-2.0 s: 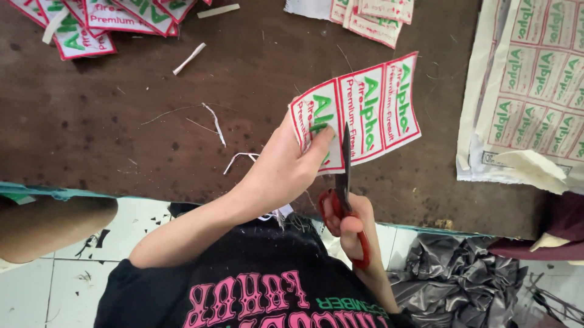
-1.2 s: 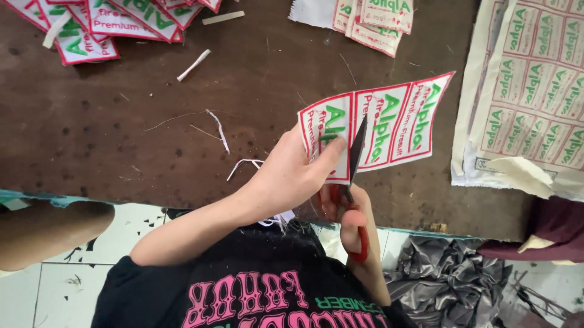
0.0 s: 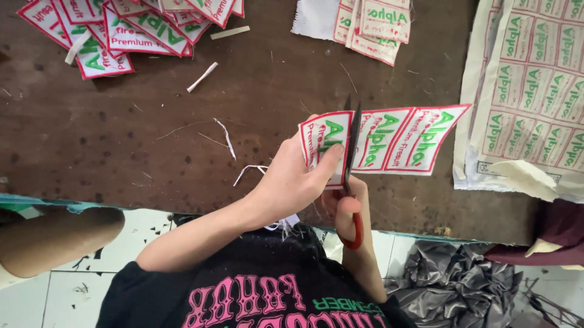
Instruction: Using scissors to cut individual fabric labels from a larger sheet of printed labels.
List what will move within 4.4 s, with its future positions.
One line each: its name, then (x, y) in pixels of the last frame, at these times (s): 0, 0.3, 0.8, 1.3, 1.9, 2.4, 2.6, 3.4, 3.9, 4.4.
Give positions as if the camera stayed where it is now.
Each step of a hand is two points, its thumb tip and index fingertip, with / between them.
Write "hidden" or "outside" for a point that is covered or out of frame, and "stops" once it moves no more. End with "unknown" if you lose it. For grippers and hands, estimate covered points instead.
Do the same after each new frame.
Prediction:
red-handled scissors: (348, 182) (349, 182) (352, 178) (390, 173) (355, 191) (347, 191) (346, 188) (345, 187) (341, 179) (339, 178)
red-bordered Alpha fabric label: (326, 149) (330, 152) (334, 157) (331, 162) (288, 139) (293, 152) (293, 151) (295, 158) stops
red-bordered Alpha fabric label: (380, 140) (381, 142) (383, 129) (337, 110) stops
red-bordered Alpha fabric label: (425, 139) (426, 143) (408, 122) (367, 112) stops
left hand: (341, 142)/(350, 133) (343, 146)/(351, 139) (340, 154)/(346, 145) (343, 162)/(347, 160) (336, 155)/(344, 138) (337, 158)/(317, 174) (338, 157)/(319, 173) (332, 169)/(319, 179) (336, 170)/(326, 176) (330, 171)/(323, 173)
right hand: (355, 213)/(330, 213) (356, 213)/(325, 208) (366, 201)/(332, 208) (345, 178)/(338, 172) (377, 222)/(328, 203) (373, 238)/(321, 213) (368, 233)/(324, 208) (361, 220)/(320, 206) (357, 211)/(311, 181) (356, 208)/(312, 192)

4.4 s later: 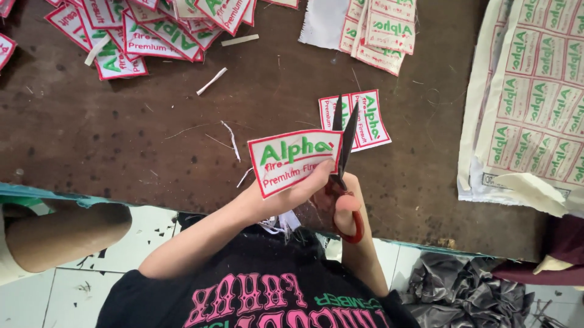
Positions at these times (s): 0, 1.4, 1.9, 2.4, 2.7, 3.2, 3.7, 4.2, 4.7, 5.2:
red-handled scissors: (339, 179) (394, 157) (403, 164) (366, 203) (363, 201) (359, 201) (355, 196) (351, 194) (351, 197) (347, 194)
red-bordered Alpha fabric label: (295, 161) (332, 171) (333, 185) (332, 118) (331, 120) (331, 120) (326, 119) (323, 128) (322, 133) (317, 136)
left hand: (332, 173)/(324, 176) (320, 209)/(359, 164) (332, 198)/(329, 208) (348, 147)/(352, 147) (348, 142)/(348, 148) (343, 136)/(339, 150) (345, 139)/(339, 151) (340, 144)/(335, 161) (341, 147)/(328, 166) (338, 154)/(328, 172)
right hand: (354, 208)/(313, 193) (358, 159)/(353, 154) (369, 165)/(364, 170) (386, 236)/(345, 223) (375, 237)/(343, 219) (366, 232)/(340, 212) (361, 227)/(342, 216) (364, 224)/(338, 215) (364, 232)/(333, 212) (358, 226)/(330, 213)

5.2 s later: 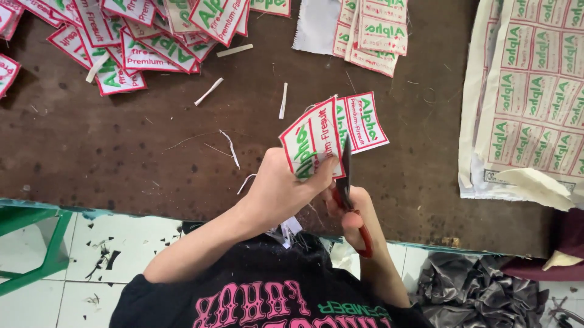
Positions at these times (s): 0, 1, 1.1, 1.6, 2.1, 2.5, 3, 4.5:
red-handled scissors: (346, 197) (349, 196) (348, 195) (345, 196) (347, 190) (340, 189) (366, 200) (364, 218)
red-bordered Alpha fabric label: (313, 141) (321, 157) (320, 158) (317, 165) (318, 179) (316, 183) (283, 138) (230, 31)
red-bordered Alpha fabric label: (366, 121) (366, 121) (366, 121) (366, 121) (366, 121) (366, 121) (366, 121) (393, 122)
left hand: (334, 159)/(326, 177) (335, 154)/(338, 147) (334, 156)/(337, 149) (334, 164)/(334, 156) (334, 158)/(331, 155) (329, 160)/(325, 159) (287, 102)/(297, 98) (338, 115)/(319, 113)
right hand: (358, 229)/(331, 217) (360, 226)/(334, 217) (359, 224)/(336, 217) (353, 222)/(335, 217) (355, 230)/(318, 210) (346, 230)/(318, 217) (400, 220)/(342, 233) (386, 241)/(339, 232)

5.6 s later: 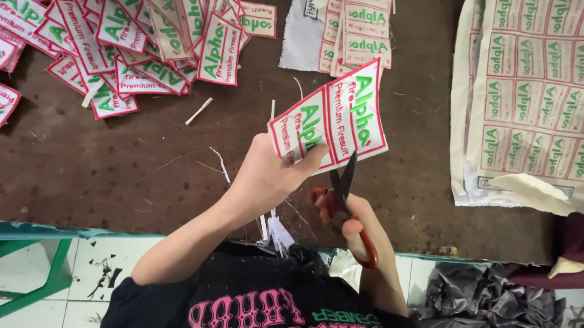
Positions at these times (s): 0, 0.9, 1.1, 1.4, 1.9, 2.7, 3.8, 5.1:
red-handled scissors: (341, 208) (342, 201) (340, 199) (340, 203) (335, 200) (329, 221) (338, 196) (340, 194)
red-bordered Alpha fabric label: (301, 134) (300, 133) (299, 133) (302, 136) (298, 147) (296, 171) (301, 162) (313, 180)
red-bordered Alpha fabric label: (355, 114) (356, 116) (356, 116) (360, 121) (358, 133) (354, 166) (352, 147) (364, 174)
left hand: (328, 144)/(326, 147) (326, 147)/(326, 142) (327, 146)/(328, 139) (330, 148)/(332, 138) (325, 158)/(328, 144) (320, 172)/(321, 169) (317, 149)/(309, 153) (324, 172)/(315, 173)
right hand: (359, 236)/(316, 212) (357, 233)/(322, 214) (355, 230)/(322, 213) (361, 233)/(322, 215) (347, 232)/(319, 218) (338, 251)/(315, 239) (337, 222)/(322, 218) (355, 192)/(316, 214)

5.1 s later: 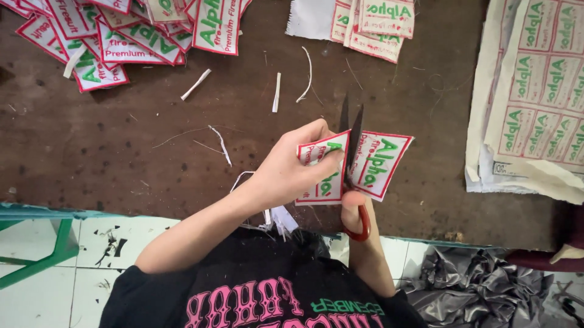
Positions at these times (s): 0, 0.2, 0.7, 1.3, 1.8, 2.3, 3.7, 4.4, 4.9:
red-handled scissors: (349, 180) (347, 177) (362, 159) (345, 182) (334, 190) (337, 185) (330, 184) (331, 183) (357, 162)
red-bordered Alpha fabric label: (321, 168) (319, 167) (301, 141) (257, 130) (268, 136) (278, 141) (281, 164) (279, 168) (297, 179)
red-bordered Alpha fabric label: (381, 164) (378, 162) (327, 140) stops
left hand: (333, 157)/(323, 158) (331, 157)/(322, 158) (284, 136)/(305, 132) (310, 142)/(312, 146) (336, 134)/(322, 136) (337, 142)/(322, 150) (332, 172)/(314, 187) (324, 173)/(320, 181) (325, 176)/(333, 148)
right hand: (366, 180)/(322, 200) (364, 175)/(316, 199) (329, 166)/(311, 180) (371, 215)/(320, 206) (345, 227)/(315, 205) (351, 219)/(317, 199) (339, 213)/(293, 174) (344, 209)/(300, 183) (317, 171)/(312, 177)

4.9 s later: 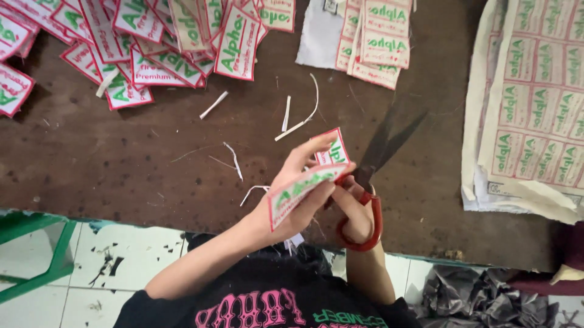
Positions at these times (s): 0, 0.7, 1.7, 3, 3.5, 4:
red-handled scissors: (363, 178) (374, 197) (346, 209) (378, 188) (378, 192) (372, 190)
red-bordered Alpha fabric label: (308, 192) (333, 225) (338, 152) (303, 166) (304, 168) (307, 169)
left hand: (335, 189)/(343, 164) (328, 216)/(317, 225) (326, 147)/(337, 157) (341, 162)/(335, 189) (341, 170)/(341, 177) (341, 177)/(340, 186)
right hand: (326, 185)/(321, 192) (364, 206)/(354, 208) (323, 185)/(341, 170) (350, 217)/(391, 187) (352, 229)/(388, 191) (345, 226)/(383, 198)

